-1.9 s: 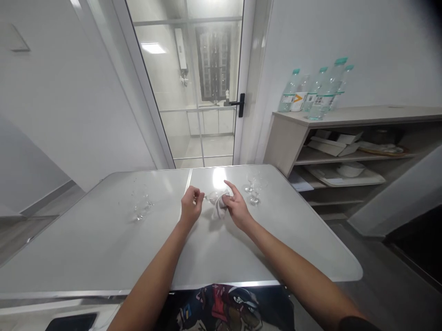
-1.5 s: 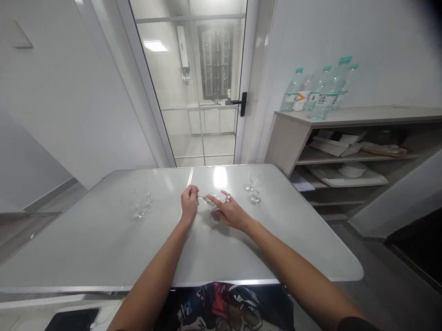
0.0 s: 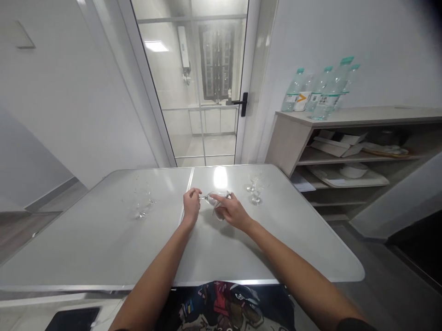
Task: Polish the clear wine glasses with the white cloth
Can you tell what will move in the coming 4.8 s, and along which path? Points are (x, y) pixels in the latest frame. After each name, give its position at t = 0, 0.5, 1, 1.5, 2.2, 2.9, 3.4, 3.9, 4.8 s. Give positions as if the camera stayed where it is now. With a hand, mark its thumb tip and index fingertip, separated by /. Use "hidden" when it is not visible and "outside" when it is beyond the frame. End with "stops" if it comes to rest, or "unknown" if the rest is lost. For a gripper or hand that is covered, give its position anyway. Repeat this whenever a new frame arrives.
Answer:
white cloth: (220, 204) (219, 198) (220, 196) (220, 197) (218, 196) (229, 199) (228, 198) (219, 204) hidden
clear wine glass: (210, 199) (212, 198) (211, 195) (212, 197) (213, 197) (219, 198) (220, 200) (218, 199) (214, 197)
left hand: (199, 190)/(200, 195) (202, 193)/(203, 196) (195, 192)/(195, 194) (202, 193)/(203, 197) (203, 195)/(205, 199) (209, 192)/(209, 199) (221, 203)/(220, 205) unknown
right hand: (218, 206)/(213, 193) (219, 209)/(211, 200) (226, 198)/(224, 186) (226, 204)/(219, 189) (225, 208)/(217, 203) (230, 195)/(228, 187) (229, 193)/(219, 188) (216, 204)/(217, 202) unknown

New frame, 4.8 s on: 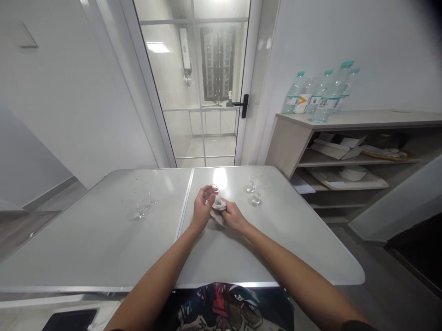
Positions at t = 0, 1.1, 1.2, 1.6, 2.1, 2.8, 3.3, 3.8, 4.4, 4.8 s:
white cloth: hidden (216, 210) (214, 212) (219, 210) (222, 209) (215, 217) (216, 220) (222, 215) (234, 202) (233, 202)
clear wine glass: (215, 199) (207, 196) (209, 198) (208, 196) (218, 204) (209, 195) (213, 198) (223, 195) (238, 188) (237, 188)
left hand: (214, 194)/(213, 188) (202, 195)/(204, 185) (204, 198)/(208, 187) (198, 194)/(207, 186) (218, 215)/(216, 194) (214, 195)/(206, 187) (217, 197)/(209, 190) (221, 199)/(212, 185) (215, 196)/(213, 188) (214, 196)/(213, 190)

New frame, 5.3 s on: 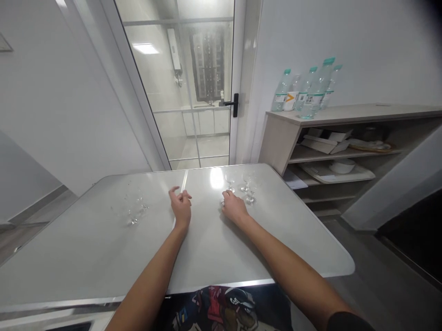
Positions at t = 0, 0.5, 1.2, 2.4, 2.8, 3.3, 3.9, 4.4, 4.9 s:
white cloth: (223, 204) (220, 208) (215, 206) (219, 211) (218, 210) (208, 207) (217, 199) (217, 202) (217, 197)
clear wine glass: (141, 201) (142, 201) (174, 188) (202, 196) (201, 195) (186, 192) (193, 189) (211, 204) (211, 202)
left hand: (185, 192)/(179, 187) (158, 193)/(139, 189) (175, 190)/(175, 188) (215, 204)/(207, 204) (213, 203)/(205, 204) (200, 195)/(193, 201) (196, 194)/(195, 189) (205, 209)/(208, 197) (212, 212)/(212, 201)
right hand: (227, 206)/(224, 199) (225, 211)/(219, 206) (219, 210)/(210, 193) (220, 190)/(218, 196) (220, 191)/(217, 195) (214, 201)/(220, 206) (225, 190)/(225, 188) (216, 213)/(215, 185) (217, 208)/(211, 190)

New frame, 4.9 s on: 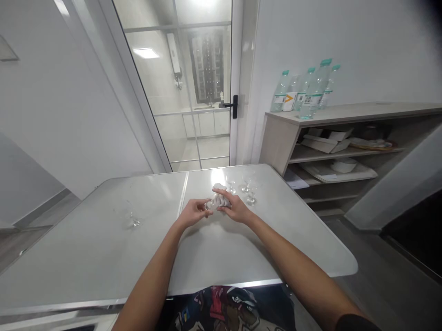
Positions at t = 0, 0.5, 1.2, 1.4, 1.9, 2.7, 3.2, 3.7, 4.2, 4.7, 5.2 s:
white cloth: (219, 198) (220, 194) (221, 193) (220, 194) (218, 201) (219, 198) (223, 193) (222, 195) (228, 190) (224, 203) (227, 211)
clear wine glass: (213, 203) (214, 200) (215, 199) (214, 199) (213, 203) (214, 202) (217, 198) (217, 200) (220, 200) (218, 210) (220, 214)
left hand: (214, 212)/(214, 202) (215, 208)/(215, 201) (215, 208)/(213, 197) (214, 209)/(213, 197) (212, 210)/(211, 197) (211, 208)/(210, 195) (214, 207)/(213, 202) (213, 207)/(210, 211) (214, 210)/(211, 218) (214, 221)/(211, 225) (214, 217)/(210, 220)
right hand: (219, 208)/(213, 191) (220, 205)/(219, 184) (221, 204)/(218, 191) (223, 207)/(217, 190) (228, 208)/(215, 191) (225, 206)/(216, 190) (222, 201)/(221, 186) (223, 204)/(218, 190) (229, 194)/(230, 183) (233, 214)/(218, 195) (227, 216)/(219, 211)

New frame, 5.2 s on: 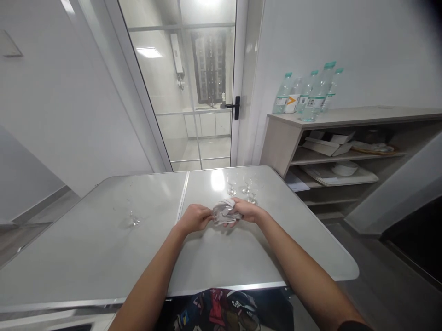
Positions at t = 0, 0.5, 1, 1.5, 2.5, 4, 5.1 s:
white cloth: (227, 212) (221, 215) (228, 207) (221, 194) (217, 201) (217, 211) (216, 199)
clear wine glass: (220, 215) (217, 217) (220, 208) (214, 195) (214, 201) (209, 198) (207, 199)
left hand: (213, 217)/(210, 221) (215, 222)/(208, 226) (214, 211)/(211, 211) (210, 200)/(209, 210) (223, 216)/(223, 218) (202, 197)/(204, 189) (209, 206)/(198, 189)
right hand: (227, 217)/(219, 212) (228, 218)/(224, 219) (224, 208)/(223, 206) (220, 198)/(219, 192) (215, 206)/(213, 201) (213, 210)/(214, 211) (223, 195)/(219, 195)

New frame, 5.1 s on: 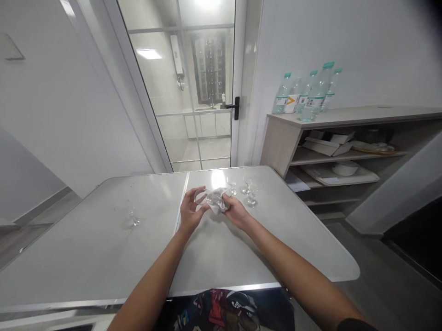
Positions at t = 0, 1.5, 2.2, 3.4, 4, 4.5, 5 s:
white cloth: (216, 200) (220, 202) (220, 202) (226, 207) (214, 221) stops
left hand: (208, 206)/(198, 189) (214, 213)/(205, 194) (216, 217)/(209, 196) (209, 202)/(203, 190) (210, 200)/(204, 191) (212, 201)/(206, 193) (214, 203)/(208, 192)
right hand: (222, 195)/(219, 195) (223, 195)/(223, 195) (219, 201)/(220, 197) (222, 211)/(216, 206) (221, 226)/(208, 216) (221, 228)/(209, 219) (221, 228)/(212, 221)

